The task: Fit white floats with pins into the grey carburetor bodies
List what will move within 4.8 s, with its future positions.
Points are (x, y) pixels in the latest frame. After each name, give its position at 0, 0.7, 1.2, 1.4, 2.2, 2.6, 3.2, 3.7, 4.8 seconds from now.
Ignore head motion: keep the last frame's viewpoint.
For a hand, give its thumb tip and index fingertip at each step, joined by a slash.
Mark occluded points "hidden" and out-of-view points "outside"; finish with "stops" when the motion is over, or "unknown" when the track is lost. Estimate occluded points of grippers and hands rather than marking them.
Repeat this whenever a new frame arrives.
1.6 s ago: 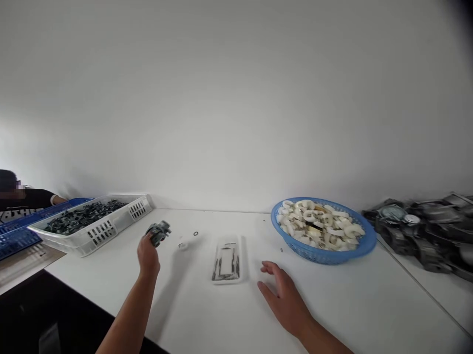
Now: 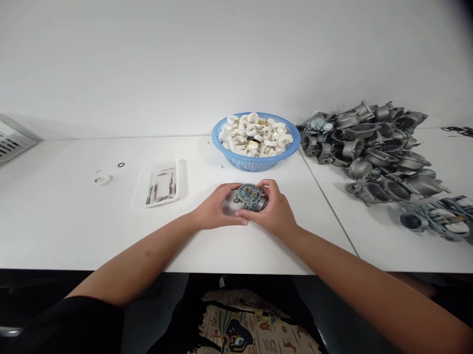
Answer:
grey carburetor body: (250, 198) (239, 198) (233, 190) (233, 189) (231, 189) (231, 189) (231, 189) (231, 189) (227, 194)
white plastic float: (104, 180) (104, 180) (104, 180) (104, 180) (104, 180) (102, 178) (94, 165) (217, 151) (233, 181)
left hand: (247, 223)/(245, 187) (234, 212)/(241, 187) (228, 201)/(233, 178) (227, 200)/(232, 176) (209, 188)/(210, 157) (109, 180)/(97, 175) (97, 168)/(95, 167) (213, 153)/(197, 153) (236, 210)/(230, 182)
right hand: (239, 213)/(257, 190) (272, 177)/(265, 158) (235, 151)/(238, 153) (236, 151)/(242, 153) (242, 151)/(241, 144) (244, 147)/(241, 142) (244, 141)/(244, 134) (204, 169)/(195, 142) (239, 189)/(226, 178)

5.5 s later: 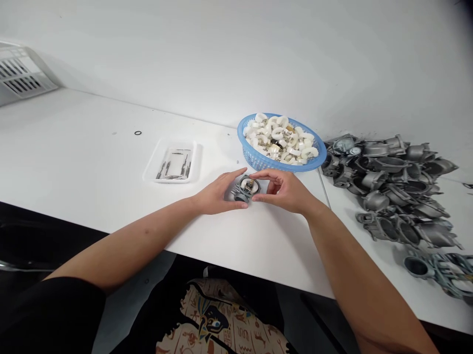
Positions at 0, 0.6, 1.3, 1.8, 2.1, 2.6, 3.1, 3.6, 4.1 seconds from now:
left hand: (244, 209)/(248, 169) (247, 205)/(247, 181) (225, 177)/(227, 162) (186, 175)/(187, 169) (185, 176)/(186, 174) (186, 176)/(180, 177) (185, 153)/(182, 155) (260, 182)/(259, 175) (260, 193)/(250, 182)
right hand: (253, 198)/(252, 178) (249, 201)/(249, 181) (248, 195)/(247, 176) (247, 193)/(251, 168) (247, 194)/(251, 169) (248, 195)/(248, 172) (253, 198)/(255, 169) (261, 184)/(259, 175) (258, 192)/(254, 196)

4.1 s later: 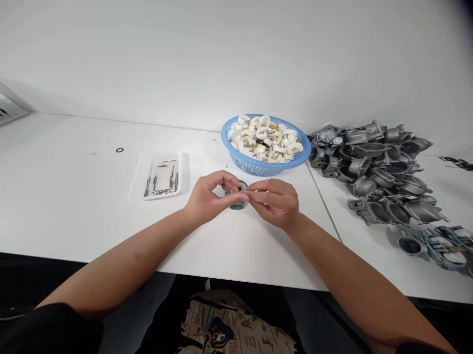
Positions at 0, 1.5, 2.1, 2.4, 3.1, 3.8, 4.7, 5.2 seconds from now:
left hand: (248, 198)/(238, 188) (242, 198)/(244, 180) (240, 198)/(238, 176) (241, 196)/(236, 176) (242, 197)/(239, 180) (242, 197)/(242, 180) (237, 196)/(240, 181) (239, 193)/(237, 183)
right hand: (247, 197)/(244, 202) (252, 194)/(251, 193) stops

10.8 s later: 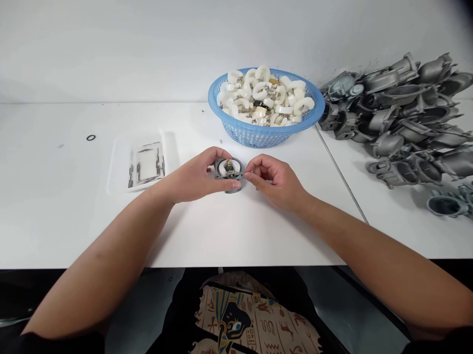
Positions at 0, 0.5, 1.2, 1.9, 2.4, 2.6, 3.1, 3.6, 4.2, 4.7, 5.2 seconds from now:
right hand: (244, 175)/(248, 176) (244, 175)/(246, 177) (245, 177)/(246, 177) (240, 178)/(244, 179) (238, 178)/(240, 179) (239, 178)/(238, 176) (236, 179)/(236, 177) (240, 175)/(238, 179) (239, 173)/(237, 179) (233, 196)/(234, 154) (229, 199)/(229, 158)

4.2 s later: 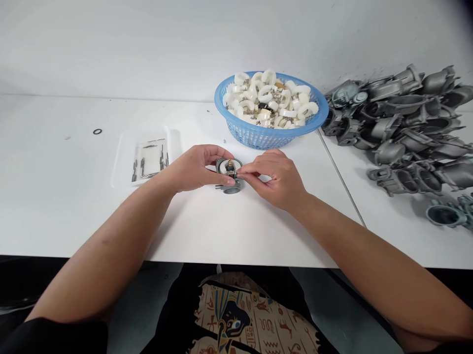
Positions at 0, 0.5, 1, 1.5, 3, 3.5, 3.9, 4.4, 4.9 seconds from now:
grey carburetor body: (230, 176) (231, 176) (232, 174) (234, 176) (242, 172) (242, 172) (242, 172) (242, 172) (277, 182)
white plastic float: (230, 167) (230, 168) (233, 167) (236, 169) (245, 167) (245, 166) (245, 167) (245, 167) (282, 178)
left hand: (235, 184)/(235, 163) (235, 182)/(236, 161) (236, 179)/(236, 162) (232, 181)/(224, 163) (243, 175)/(230, 175) (243, 176)/(231, 176) (243, 175)/(231, 177) (246, 176)/(230, 176) (255, 186)/(229, 176)
right hand: (242, 172)/(240, 178) (235, 195)/(237, 153) (231, 197)/(232, 157) (232, 198)/(236, 161) (238, 194)/(248, 165) (237, 193)/(248, 165) (236, 195)/(245, 162) (237, 193)/(245, 161) (269, 201)/(279, 169)

